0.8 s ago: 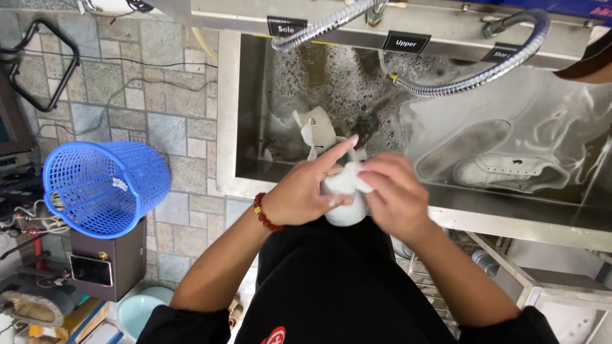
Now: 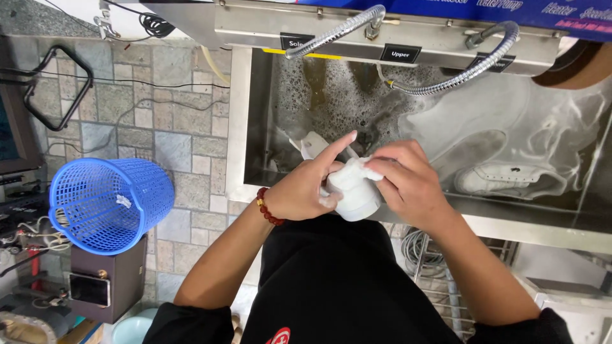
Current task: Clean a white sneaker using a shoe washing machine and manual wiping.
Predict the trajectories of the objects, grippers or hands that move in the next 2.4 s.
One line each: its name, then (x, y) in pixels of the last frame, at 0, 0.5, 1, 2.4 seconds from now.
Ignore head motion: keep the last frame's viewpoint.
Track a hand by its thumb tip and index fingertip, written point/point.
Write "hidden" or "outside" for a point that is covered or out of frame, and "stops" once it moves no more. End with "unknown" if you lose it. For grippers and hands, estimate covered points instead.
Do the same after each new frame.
white sneaker: (346, 180) (338, 197) (353, 175) (365, 173)
small white cleaning sponge: (369, 170) (357, 185) hidden (376, 166)
left hand: (341, 201)/(352, 132) (336, 213)/(342, 142) (323, 217)/(337, 169) (334, 186)/(359, 154)
right hand: (374, 179)/(368, 168) (364, 189)/(354, 180) (377, 168)/(353, 162) (381, 179)/(373, 170)

